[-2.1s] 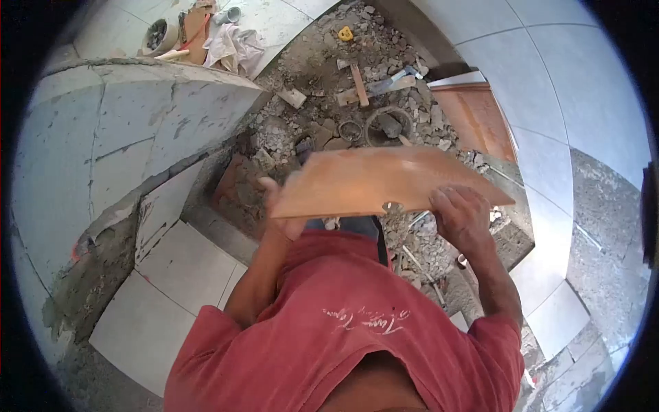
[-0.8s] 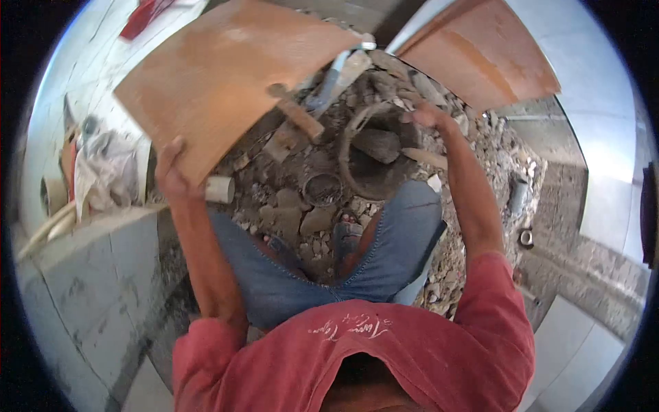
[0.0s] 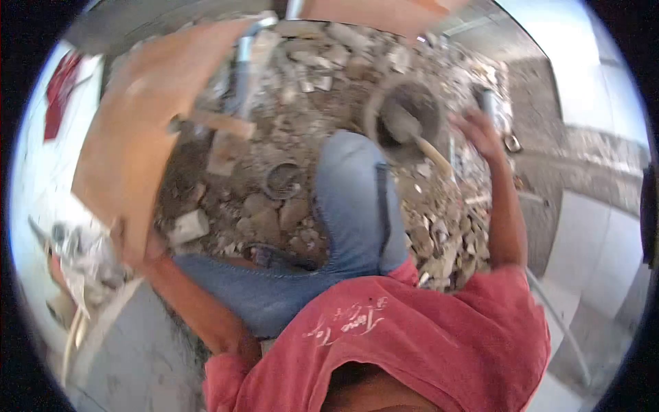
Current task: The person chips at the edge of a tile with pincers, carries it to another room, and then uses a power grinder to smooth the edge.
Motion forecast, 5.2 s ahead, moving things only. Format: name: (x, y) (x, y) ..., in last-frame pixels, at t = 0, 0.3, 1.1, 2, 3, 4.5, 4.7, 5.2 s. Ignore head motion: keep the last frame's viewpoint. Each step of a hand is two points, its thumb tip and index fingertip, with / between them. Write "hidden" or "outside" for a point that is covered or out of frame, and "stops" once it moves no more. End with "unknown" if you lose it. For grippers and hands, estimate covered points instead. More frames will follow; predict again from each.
notched terracotta-backed tile: (144, 124) (132, 144) (107, 155) (148, 121) (200, 96) (201, 89) (204, 88) (215, 85)
cement-coated mortar bucket: (407, 118) (421, 164) hidden hidden hidden hidden hidden hidden
wooden-handled trowel: (417, 139) (432, 181) hidden hidden hidden hidden hidden hidden
wooden-handled hammer: (216, 123) (216, 123) (216, 104) (314, 36) (361, 62) hidden hidden (356, 139)
cement-stained wooden slat: (239, 108) (239, 108) (239, 108) (239, 108) (239, 108) (305, 120) (307, 111) (305, 96)
left hand: (132, 221)/(116, 219) (118, 225)/(111, 200) (110, 238)/(98, 210) (151, 167)/(134, 145) (211, 147)/(196, 136) (202, 136)/(199, 128) (208, 139)/(205, 131) (214, 139)/(215, 134)
right hand: (454, 119)/(461, 128) (440, 153)/(448, 156) (239, 104)/(236, 93) (304, 51)/(308, 57) (362, 93)/(366, 85) (321, 126)/(313, 116) (324, 124)/(317, 104) (334, 104)/(332, 92)

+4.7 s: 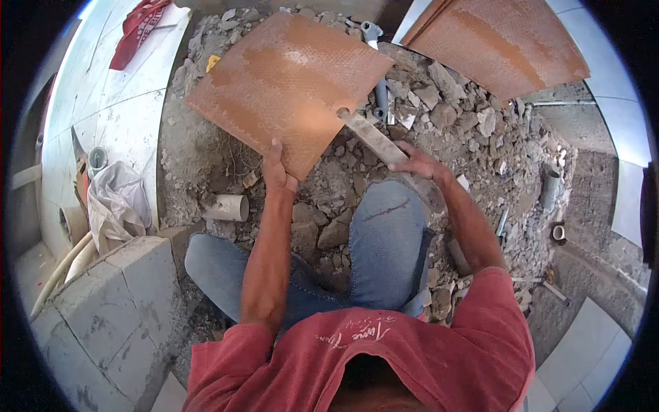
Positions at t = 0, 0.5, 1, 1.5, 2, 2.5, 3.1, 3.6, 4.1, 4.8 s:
notched terracotta-backed tile: (289, 87) (300, 87) (307, 87) (305, 88) (305, 86) (312, 90) (307, 88) (306, 86) (306, 85) (296, 114)
cement-stained wooden slat: (383, 147) (386, 130) (408, 148) stops
small round grey plastic container: hidden hidden (380, 227) (387, 220) (467, 155) (470, 136) (472, 115) stops
left hand: (278, 139)/(278, 129) (284, 141)/(286, 134) (287, 143)/(288, 140) (282, 147)/(286, 143) (289, 148)/(294, 141) (291, 161)/(301, 161) (291, 153)/(298, 150) (292, 152)/(300, 147) (295, 148)/(304, 144) (259, 262)/(265, 250)
right hand: (395, 165)/(394, 141) (411, 148)/(413, 136) (384, 249)/(396, 219) (392, 234)/(403, 218) (489, 169)/(480, 165) (401, 213)/(403, 204) (364, 220)/(374, 216) (384, 218)/(385, 218) (477, 123)/(476, 125) (500, 232)/(500, 232)

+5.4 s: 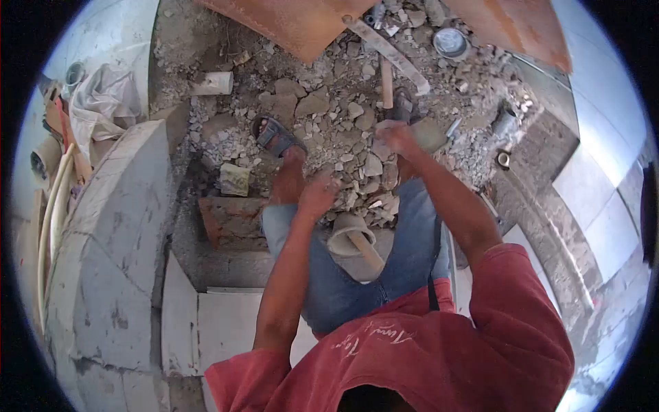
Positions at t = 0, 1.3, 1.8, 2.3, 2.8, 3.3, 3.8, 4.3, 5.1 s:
small round grey plastic container: (450, 43) (450, 43) (450, 43) (450, 44) (435, 34) (397, 23) stops
left hand: (336, 183)/(328, 172) (377, 167)/(372, 158) (393, 160)/(386, 147) (396, 158)/(390, 145) (400, 158)/(391, 150) (401, 161)/(393, 150) (407, 179)/(402, 167) stops
right hand: (378, 133)/(381, 134) (340, 99)/(342, 102) (454, 46)/(451, 49) (464, 52)/(468, 47) (450, 42)/(454, 41) (418, 30)/(422, 23) (316, 103)/(314, 94) (341, 105)/(341, 100) (343, 94)/(350, 90)

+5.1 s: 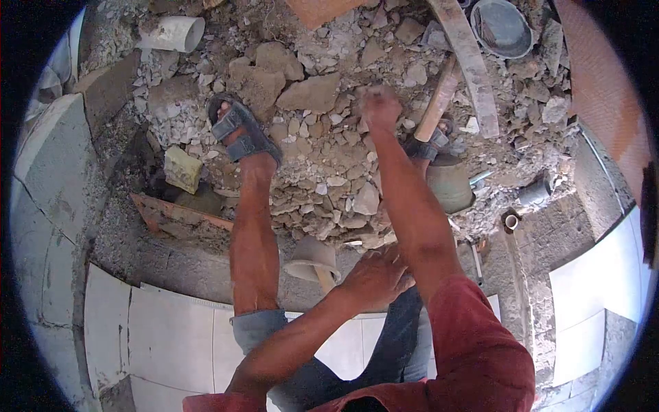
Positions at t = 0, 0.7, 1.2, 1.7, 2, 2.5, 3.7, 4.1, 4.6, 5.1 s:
right hand: (363, 93)/(377, 89) (507, 47)/(512, 44) (415, 54)/(421, 50) (414, 45)/(411, 42) (408, 53)/(404, 55) (384, 115)/(388, 113) (379, 113)/(384, 111) (399, 118)/(403, 106) (515, 43)/(521, 37) (353, 103)/(359, 96)

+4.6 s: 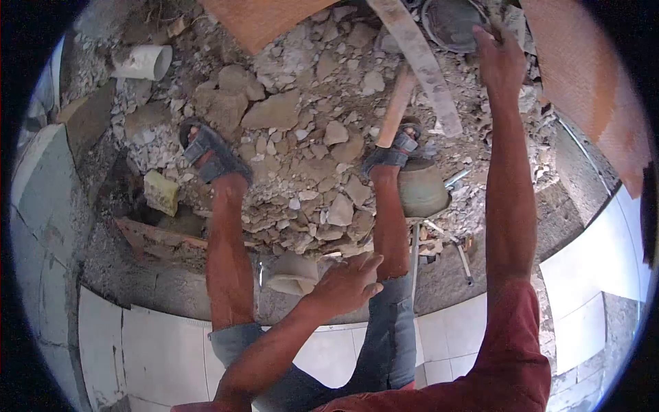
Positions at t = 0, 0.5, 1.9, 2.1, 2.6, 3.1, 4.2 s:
left hand: (377, 288)/(377, 257) (375, 290)/(374, 258) (332, 346)/(321, 334) (332, 395)/(330, 386) (381, 318)/(373, 302) outside outside
right hand: (467, 35)/(475, 27) (315, 117)/(321, 109) (387, 314)/(389, 304) (413, 358)/(409, 349) (349, 164)/(349, 160) (306, 107)/(319, 106) (434, 51)/(443, 36)

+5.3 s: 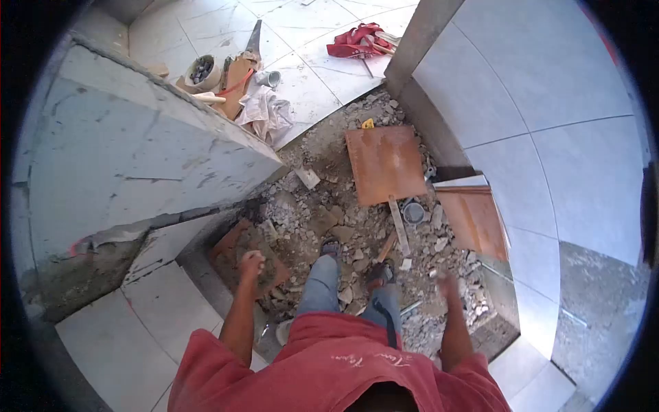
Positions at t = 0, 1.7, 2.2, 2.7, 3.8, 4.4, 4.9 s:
metal pincers: hidden (232, 53) (230, 57) (229, 62) (381, 220) (386, 238) (393, 207)

